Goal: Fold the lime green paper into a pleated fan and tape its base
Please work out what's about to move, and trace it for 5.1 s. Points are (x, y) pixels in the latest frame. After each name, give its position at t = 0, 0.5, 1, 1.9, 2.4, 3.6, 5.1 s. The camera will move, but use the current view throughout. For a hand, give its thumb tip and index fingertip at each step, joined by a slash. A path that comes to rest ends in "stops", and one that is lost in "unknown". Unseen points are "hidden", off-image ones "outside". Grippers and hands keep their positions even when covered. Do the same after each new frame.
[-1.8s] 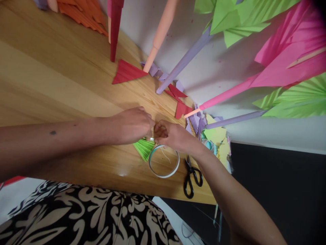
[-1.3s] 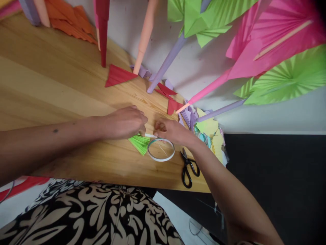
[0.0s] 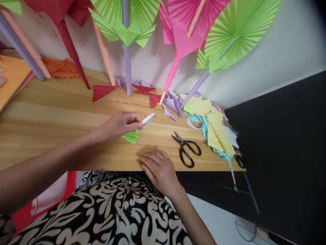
thin white tape roll: (148, 120) (138, 116) (132, 112) (134, 114) (138, 116) (130, 109) (129, 107)
black scissors: (185, 147) (185, 147) (185, 147) (185, 147) (185, 147) (185, 147) (144, 141)
left hand: (144, 127)/(141, 130) (133, 118)/(132, 123) (125, 112)/(125, 117) (128, 116)/(130, 121) (128, 116)/(130, 124) (121, 109)/(124, 118) (120, 108)/(123, 116)
right hand: (143, 165)/(137, 159) (122, 156)/(123, 141) (123, 157)/(121, 143) (154, 128)/(155, 117) (142, 137)/(142, 127) (167, 139)/(168, 126) (144, 145)/(145, 135)

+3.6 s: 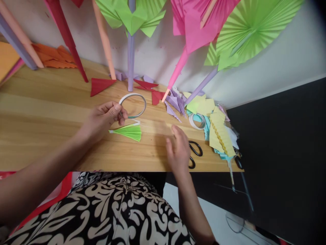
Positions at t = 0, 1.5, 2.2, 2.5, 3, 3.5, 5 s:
thin white tape roll: (132, 106) (131, 105) (130, 104) (130, 104) (132, 153) (129, 151) (126, 150)
black scissors: (193, 151) (144, 139) (143, 138) (143, 138) (146, 136) (149, 142) (147, 140)
left hand: (122, 106)/(125, 115) (122, 105)/(124, 114) (120, 104)/(122, 114) (120, 104)/(123, 113) (123, 133)/(125, 149) (126, 119)/(130, 118) (132, 128)/(132, 133)
right hand: (170, 139)/(171, 126) (145, 145)/(146, 134) (144, 145)/(146, 134) (144, 145)/(145, 134) (148, 144)/(151, 130) (152, 147)/(156, 134) (148, 145)/(147, 131)

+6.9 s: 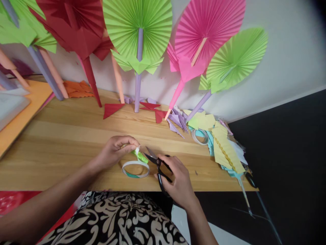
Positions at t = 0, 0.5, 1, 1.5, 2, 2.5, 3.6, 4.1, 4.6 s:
small lime green pleated paper fan: (142, 157) (141, 163) (138, 162) (136, 163) (136, 160) (142, 154) (140, 154) (142, 157) (141, 160)
thin white tape roll: (135, 169) (138, 174) (135, 173) (134, 172) (133, 167) (134, 166) (136, 173) (128, 186) (123, 187)
black scissors: (160, 165) (158, 154) (153, 150) (152, 148) (148, 149) (163, 158) (153, 173) (144, 179) (154, 176)
left hand: (138, 146)/(138, 150) (139, 152)/(140, 156) (137, 148)/(138, 152) (135, 147)/(136, 153) (134, 147)/(134, 152) (137, 148)/(138, 150) (138, 155)/(142, 158) (136, 153)/(139, 156) (137, 154)/(139, 157)
right hand: (160, 172)/(158, 157) (144, 156)/(148, 140) (140, 153)/(143, 137) (136, 151)/(141, 134) (139, 150)/(142, 135) (158, 160)/(157, 148) (144, 166)/(151, 150) (135, 168)/(144, 150) (141, 173)/(149, 152)

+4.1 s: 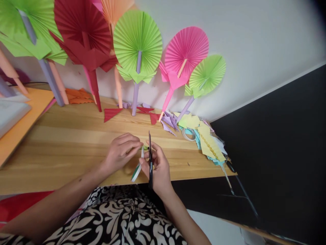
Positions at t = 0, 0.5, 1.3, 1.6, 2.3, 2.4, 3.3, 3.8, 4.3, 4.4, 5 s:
small lime green pleated paper fan: (146, 148) (146, 150) (138, 146) (139, 145) (132, 148) (132, 148) (133, 145) (139, 147) (139, 143) (141, 143) (135, 145)
thin white tape roll: (137, 171) (135, 172) (136, 158) (135, 158) (137, 156) (137, 156) (154, 137) (156, 127) stops
black scissors: (151, 161) (158, 159) (163, 148) (162, 145) (157, 144) (156, 144) (172, 139) (175, 141) stops
left hand: (140, 145)/(143, 147) (142, 145)/(143, 147) (137, 138)/(138, 142) (137, 137)/(138, 141) (137, 139)/(136, 142) (137, 139)/(136, 142) (138, 136)/(137, 139) (142, 138)/(141, 141) (140, 128)/(136, 133) (144, 133)/(138, 139) (137, 137)/(136, 140)
right hand: (140, 158)/(146, 143) (146, 161)/(150, 145) (162, 151)/(157, 140) (161, 149)/(155, 138) (157, 148)/(150, 136) (157, 147)/(150, 136) (173, 141)/(171, 131) (149, 140)/(148, 128) (145, 139)/(147, 125) (145, 138)/(146, 125) (141, 137)/(138, 136)

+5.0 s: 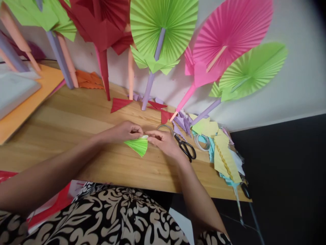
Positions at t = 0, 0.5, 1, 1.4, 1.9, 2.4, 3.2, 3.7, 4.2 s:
small lime green pleated paper fan: (139, 146) (139, 148) (142, 147) (143, 146) (149, 133) (153, 126) (147, 135) (143, 136) (149, 136)
left hand: (142, 137)/(140, 140) (142, 139)/(141, 143) (138, 138)/(138, 141) (140, 137)/(139, 140) (146, 128)/(141, 135) (145, 127)/(146, 125) (145, 134)/(151, 122) (144, 130)/(148, 122) (148, 134)/(148, 134)
right hand: (146, 138)/(143, 136) (151, 137)/(148, 136) (151, 137)/(150, 140) (149, 138)/(148, 132) (161, 131)/(158, 130) (169, 127)/(167, 120) (159, 131)/(160, 120) (155, 136)/(153, 134) (154, 136)/(154, 139)

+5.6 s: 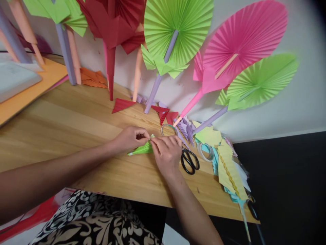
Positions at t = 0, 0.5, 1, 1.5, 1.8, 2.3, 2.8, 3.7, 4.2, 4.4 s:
small lime green pleated paper fan: (143, 148) (142, 149) (146, 147) (146, 146) (147, 145) (150, 123) (147, 154) (153, 141) (157, 127) (150, 131)
left hand: (148, 140)/(147, 143) (147, 141)/(146, 144) (150, 141)/(147, 143) (150, 142)/(147, 143) (150, 140)/(147, 142) (148, 133)/(146, 136) (146, 137)/(145, 135) (145, 147)/(144, 143) (162, 140)/(156, 139) (164, 138)/(156, 139)
right hand: (152, 140)/(150, 141) (153, 140)/(151, 145) (158, 140)/(155, 143) (162, 139)/(161, 142) (182, 131)/(181, 135) (199, 128)/(196, 131) (200, 128)/(197, 132) (196, 128)/(191, 130) (177, 133)/(176, 135) (176, 133)/(175, 134)

